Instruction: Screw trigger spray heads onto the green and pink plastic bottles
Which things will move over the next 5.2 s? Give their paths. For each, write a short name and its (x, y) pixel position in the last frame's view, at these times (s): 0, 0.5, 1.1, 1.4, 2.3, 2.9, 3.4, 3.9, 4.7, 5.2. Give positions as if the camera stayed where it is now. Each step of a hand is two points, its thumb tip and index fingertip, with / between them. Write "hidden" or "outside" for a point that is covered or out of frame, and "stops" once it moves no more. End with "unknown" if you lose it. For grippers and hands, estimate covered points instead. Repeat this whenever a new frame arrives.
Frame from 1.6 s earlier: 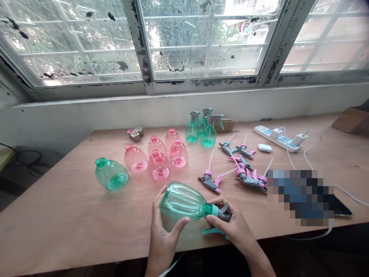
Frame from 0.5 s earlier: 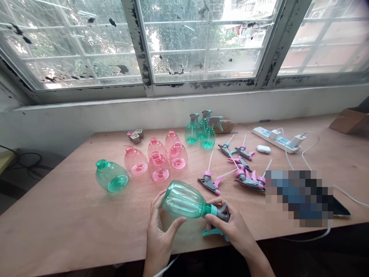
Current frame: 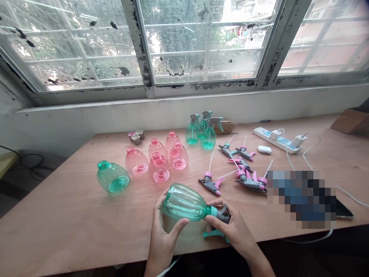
green plastic bottle: (185, 202) (187, 201) (188, 202) (186, 203) (185, 203) (178, 208) (166, 207) (169, 203) (206, 140) (196, 144)
teal and grey trigger spray head: (221, 218) (222, 216) (223, 217) (221, 217) (221, 220) (215, 225) (204, 210) (204, 208) (207, 126) (200, 127)
left hand: (184, 215)/(167, 194) (184, 215)/(169, 193) (188, 218)/(170, 193) (182, 214)/(168, 193) (186, 219)/(169, 194) (176, 216)/(161, 200) (167, 216)/(149, 202) (168, 214)/(148, 203) unknown
right hand: (207, 216)/(209, 209) (208, 215)/(209, 207) (209, 214)/(211, 206) (208, 214)/(209, 207) (208, 221)/(207, 208) (204, 238)/(200, 206) (209, 214)/(206, 204) (207, 208)/(203, 210) (205, 126)/(204, 124) (202, 130)/(204, 120)

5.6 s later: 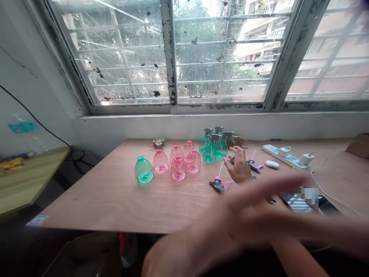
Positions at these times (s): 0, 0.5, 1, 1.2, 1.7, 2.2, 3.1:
pink plastic bottle: (178, 169) (177, 168) (179, 187) (180, 188) (174, 186) (179, 199) (194, 206)
pink and grey trigger spray head: (217, 186) (217, 186) (217, 192) (216, 191) (215, 201) (249, 197) (226, 203)

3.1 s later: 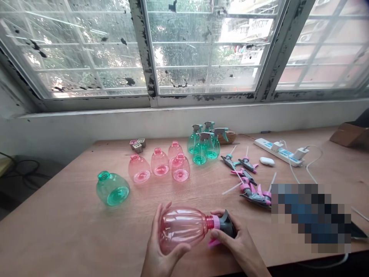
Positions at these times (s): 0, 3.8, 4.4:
pink plastic bottle: (183, 229) (189, 216) (187, 217)
left hand: (182, 239)/(164, 205) (181, 233)/(170, 209) (178, 232)/(166, 212)

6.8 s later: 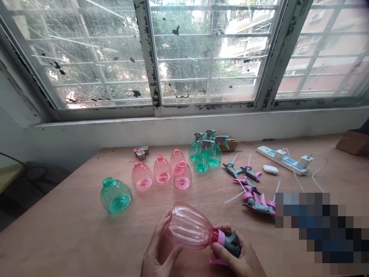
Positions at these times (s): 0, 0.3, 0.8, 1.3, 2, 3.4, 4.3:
left hand: (180, 243)/(169, 218) (180, 244)/(169, 218) (178, 242)/(168, 217) (181, 247)/(169, 219) (181, 246)/(168, 218) (182, 247)/(166, 219) (187, 246)/(169, 216)

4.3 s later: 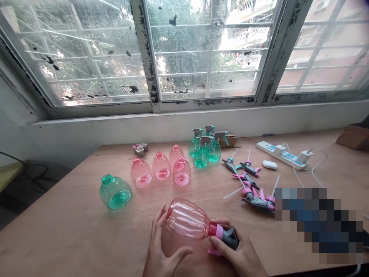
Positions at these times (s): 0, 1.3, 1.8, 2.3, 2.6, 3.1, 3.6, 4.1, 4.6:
pink plastic bottle: (188, 219) (187, 219) (188, 219) (186, 220) (185, 220) (187, 218) (186, 220) (186, 222) (185, 227)
left hand: (186, 239)/(169, 211) (179, 235)/(168, 210) (180, 236)/(169, 210) (182, 237)/(167, 210) (175, 233)/(166, 212) (175, 231)/(168, 213) (176, 230)/(167, 214) (174, 231)/(166, 217) (178, 234)/(166, 212)

